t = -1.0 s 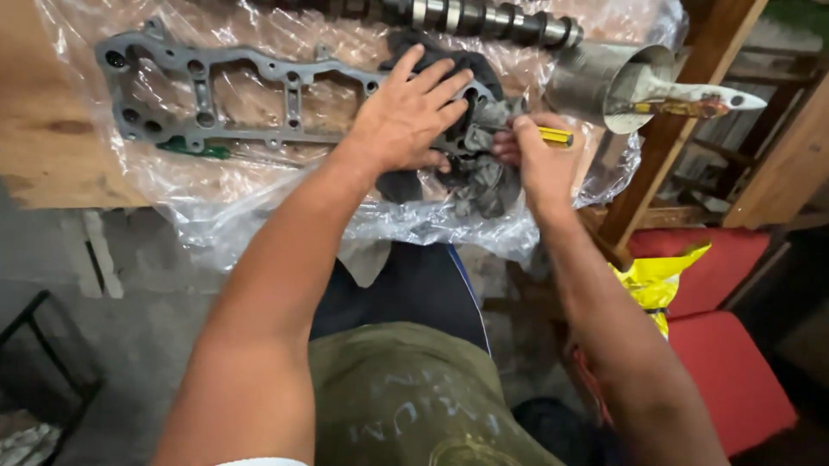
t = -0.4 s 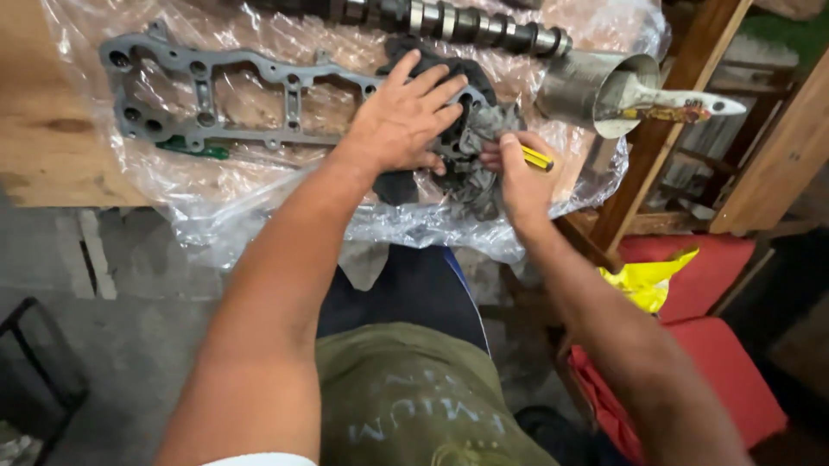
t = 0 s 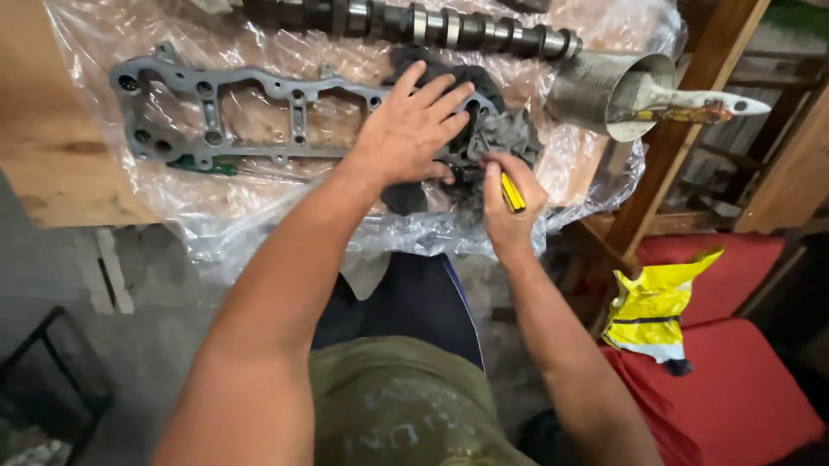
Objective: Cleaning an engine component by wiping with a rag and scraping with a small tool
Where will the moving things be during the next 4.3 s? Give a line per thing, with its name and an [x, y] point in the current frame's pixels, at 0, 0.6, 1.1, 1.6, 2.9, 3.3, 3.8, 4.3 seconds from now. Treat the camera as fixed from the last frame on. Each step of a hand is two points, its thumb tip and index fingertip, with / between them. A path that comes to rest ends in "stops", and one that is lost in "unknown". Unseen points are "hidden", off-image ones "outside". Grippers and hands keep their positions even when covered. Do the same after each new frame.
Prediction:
yellow and black screwdriver: [508, 189] [545, 147] [515, 189] [496, 164] [502, 94] [503, 162] [579, 197] [529, 190]
crumpled grey rag: [492, 145] [491, 167] [497, 195] [519, 140] [499, 188] [536, 141] [504, 171] [504, 171]
right hand: [497, 159]/[487, 155] [518, 130]/[514, 141] [502, 184]/[509, 175] [487, 147]/[488, 143] [489, 97]/[501, 108] [498, 153]/[498, 150] [594, 183]/[569, 165] [523, 188]/[526, 178]

